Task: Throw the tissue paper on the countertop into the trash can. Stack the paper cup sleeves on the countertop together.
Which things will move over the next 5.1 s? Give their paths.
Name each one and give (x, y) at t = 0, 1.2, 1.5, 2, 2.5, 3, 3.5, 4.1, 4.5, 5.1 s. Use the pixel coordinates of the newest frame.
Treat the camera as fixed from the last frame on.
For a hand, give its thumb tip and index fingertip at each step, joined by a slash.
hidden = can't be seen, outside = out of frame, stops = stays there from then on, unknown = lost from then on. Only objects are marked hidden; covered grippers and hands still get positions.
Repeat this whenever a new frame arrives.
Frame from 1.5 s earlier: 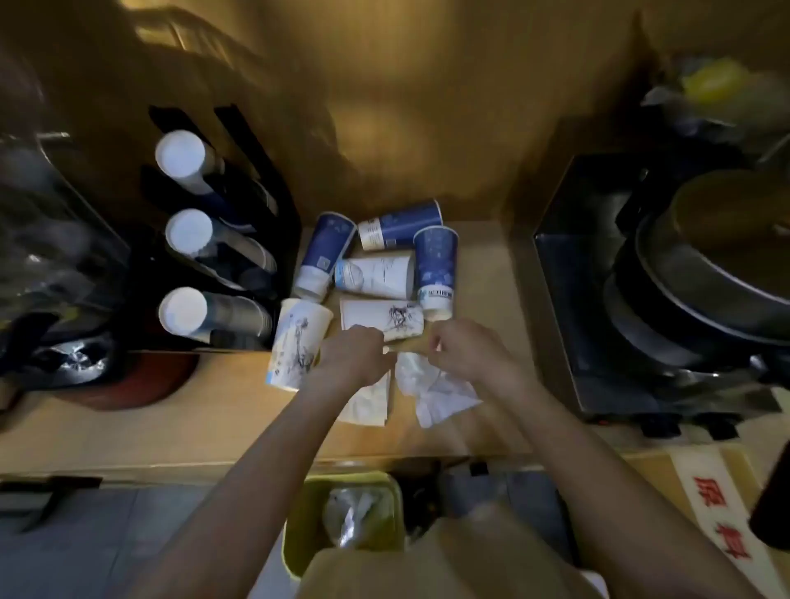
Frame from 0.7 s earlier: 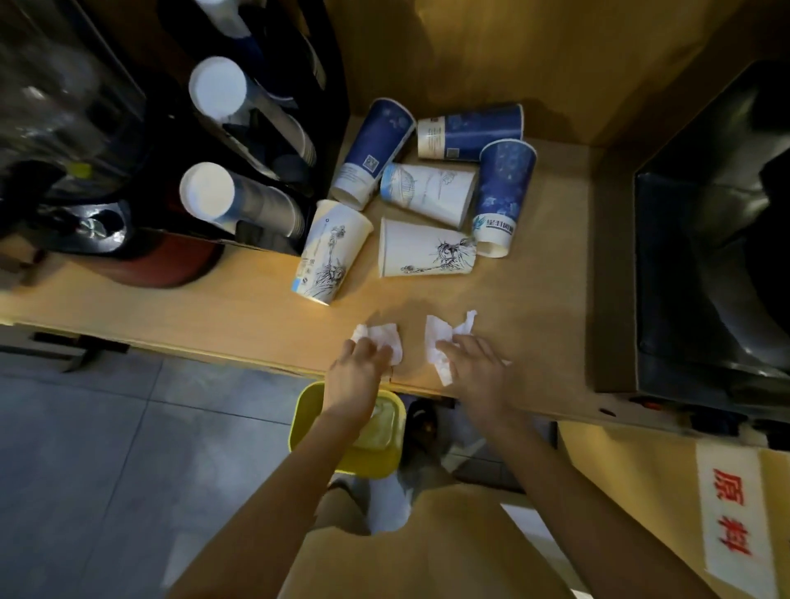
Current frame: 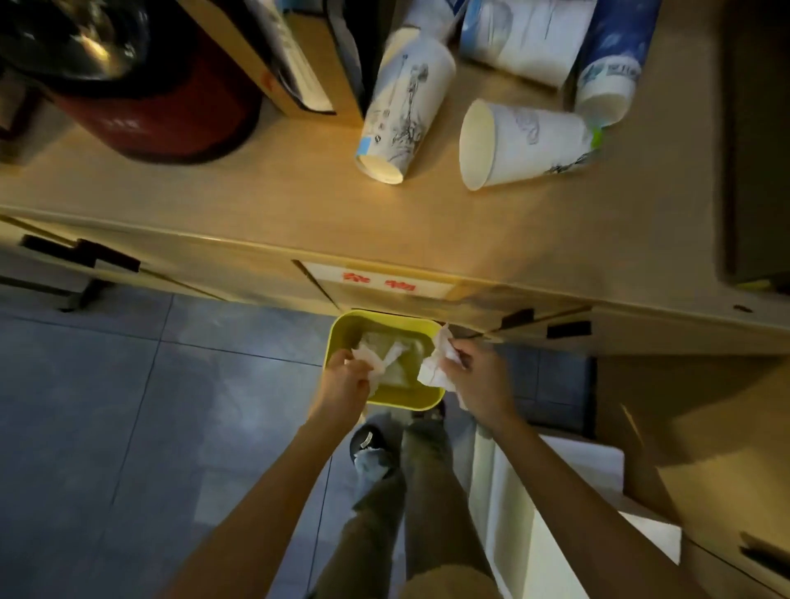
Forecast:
white crumpled tissue: (438, 364) (403, 362) (403, 362) (403, 362) (403, 362) (403, 362) (403, 362) (403, 362) (403, 362) hidden
white paper cup with ink drawing and blue base: (405, 105) (405, 105) (405, 105) (405, 105) (405, 105) (412, 91) (464, 86) (472, 94) (478, 104) (465, 97)
white paper cup with ink drawing and green mark: (527, 144) (527, 144) (527, 144) (527, 144) (512, 189) (518, 171) (614, 44) outside (469, 102) (446, 107)
left hand: (365, 376)/(367, 363) (378, 378)/(375, 379) (378, 357)/(375, 368) (414, 237)/(410, 244) (445, 168)/(420, 91) (443, 119)/(384, 37) (498, 110)/(438, 31) (532, 102)/(457, 53) (533, 86)/(449, 64) (488, 117)/(432, 51)
right hand: (442, 358)/(440, 358) (415, 368)/(413, 360) (418, 346)/(419, 347) (510, 246)/(502, 236) (530, 208)/(529, 104) (520, 177)/(526, 108) outside outside (506, 79)/outside (552, 77)/outside

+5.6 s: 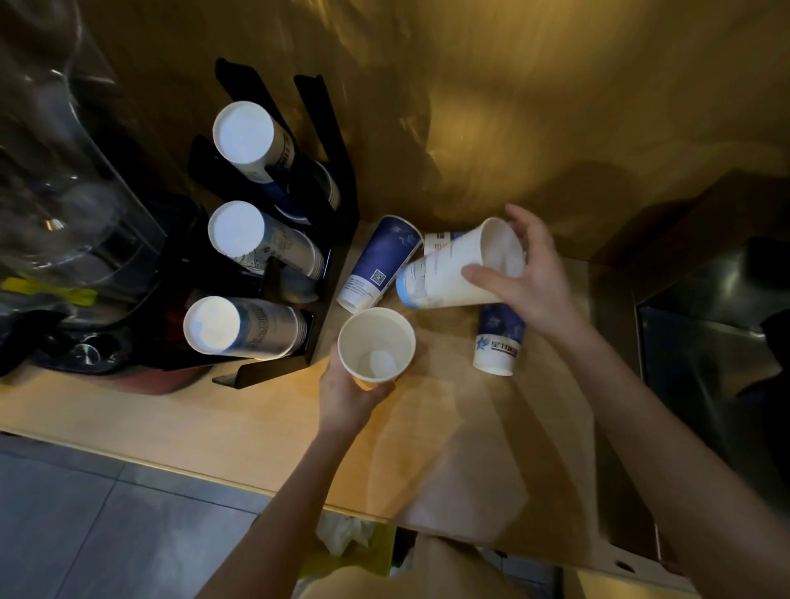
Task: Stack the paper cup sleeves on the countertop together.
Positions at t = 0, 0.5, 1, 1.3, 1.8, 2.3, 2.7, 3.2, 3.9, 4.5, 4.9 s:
white paper cup with ink drawing and blue base: (375, 368) (361, 367) (364, 364) (377, 364) (348, 337) stops
white paper cup with ink drawing and green mark: (377, 346) (355, 353) hidden hidden hidden hidden hidden hidden hidden hidden hidden
white paper cup with light blue base: (459, 268) (376, 330) (365, 341) (377, 343) (346, 328) stops
blue paper cup with QR code: (380, 263) (380, 263) (380, 263) (380, 263) (380, 263) (380, 263) (384, 254) (417, 252) (460, 333) (447, 361) (449, 366)
blue paper cup with snowflakes and logo: (500, 333) (500, 333) (500, 333) (500, 333) (500, 333) (526, 308) (524, 308) (528, 321) (596, 253) (521, 314) (490, 337)
left hand: (396, 385)/(353, 331) (399, 383)/(356, 332) (394, 384)/(356, 335) (394, 384)/(351, 331) (391, 387)/(325, 373) (440, 287)/(425, 252) (388, 260)/(371, 228) (416, 291)/(382, 237) (473, 381)/(438, 326) (468, 390)/(436, 338) (471, 391)/(432, 341)
right hand: (461, 266)/(504, 204) (349, 366)/(370, 269) (331, 372)/(365, 293) (373, 332)/(384, 298) (499, 311)/(492, 312) (509, 313)/(535, 305) (489, 308)/(525, 313) (492, 328)/(514, 331) (551, 265)/(578, 239) (472, 366)/(511, 290) (464, 381)/(511, 298)

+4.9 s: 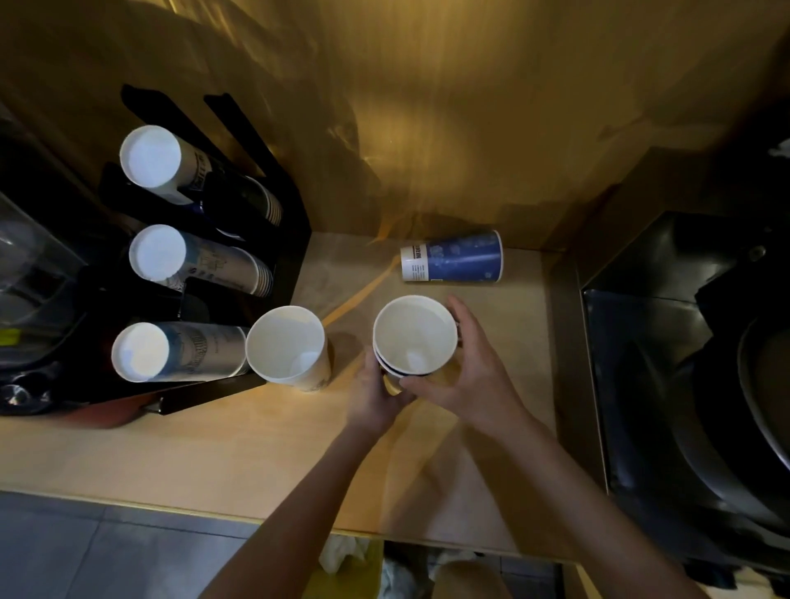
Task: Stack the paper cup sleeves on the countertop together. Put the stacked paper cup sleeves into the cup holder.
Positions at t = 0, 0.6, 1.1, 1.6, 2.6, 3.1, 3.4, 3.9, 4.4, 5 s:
blue paper cup with QR code: (401, 368) (404, 342) (403, 339) (405, 338) (397, 350) (400, 345) (390, 287) (142, 143) outside outside
blue paper cup with snowflakes and logo: (415, 336) (407, 320) (407, 325) (408, 323) (402, 342) (402, 321) (381, 207) (213, 152) (57, 152) hidden
blue paper cup with white base: (453, 259) (453, 259) (454, 240) (454, 241) (398, 300) (396, 299) (339, 178) (48, 87) outside hidden
left hand: (422, 391)/(384, 345) (415, 369)/(385, 323) (419, 366)/(387, 326) (420, 367)/(388, 330) (412, 378)/(380, 328) (417, 380)/(381, 325) (416, 327)/(378, 272) (163, 195)/(124, 50) outside outside
right hand: (401, 382)/(444, 294) (486, 273)/(471, 287) (481, 253)/(481, 273) (486, 239)/(488, 262) (402, 350)/(429, 280) (466, 284)/(447, 308) (449, 259)/(432, 294) (266, 60)/(214, 191) (14, 108)/(56, 43) (107, 168)/(135, 62)

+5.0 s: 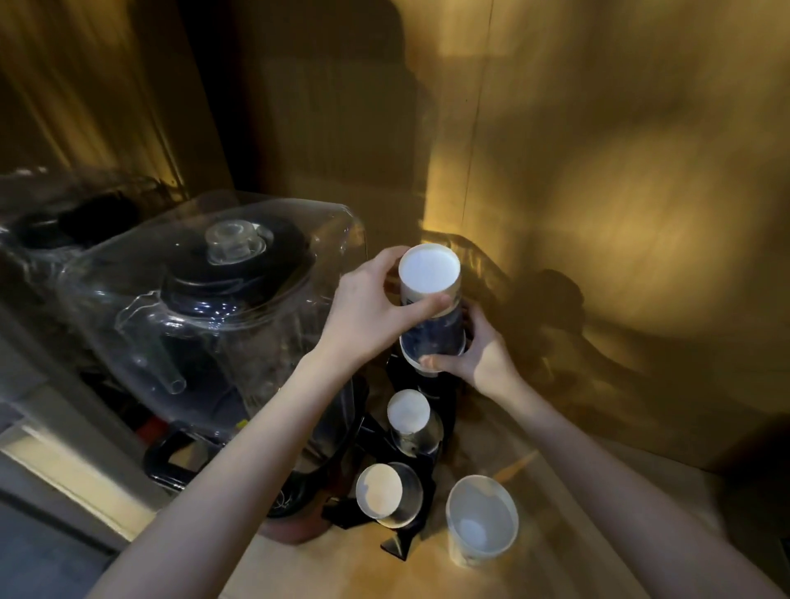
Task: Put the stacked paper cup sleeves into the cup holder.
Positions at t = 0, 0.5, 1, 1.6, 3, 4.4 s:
white paper cup with ink drawing and blue base: (479, 525) (479, 525) (479, 525) (478, 525) (488, 441) (387, 487)
blue paper cup with QR code: (431, 303) (437, 331) (430, 340) (432, 347) stops
left hand: (449, 293)/(422, 245) (456, 343)/(426, 301) (447, 354)/(416, 327) (453, 387)/(431, 331) (450, 552)/(460, 485) (401, 504)/(379, 450)
right hand: (422, 360)/(449, 299) (428, 364)/(451, 314) (435, 367)/(442, 317) (496, 510)/(496, 493) (490, 523)/(454, 480) (399, 505)/(397, 459)

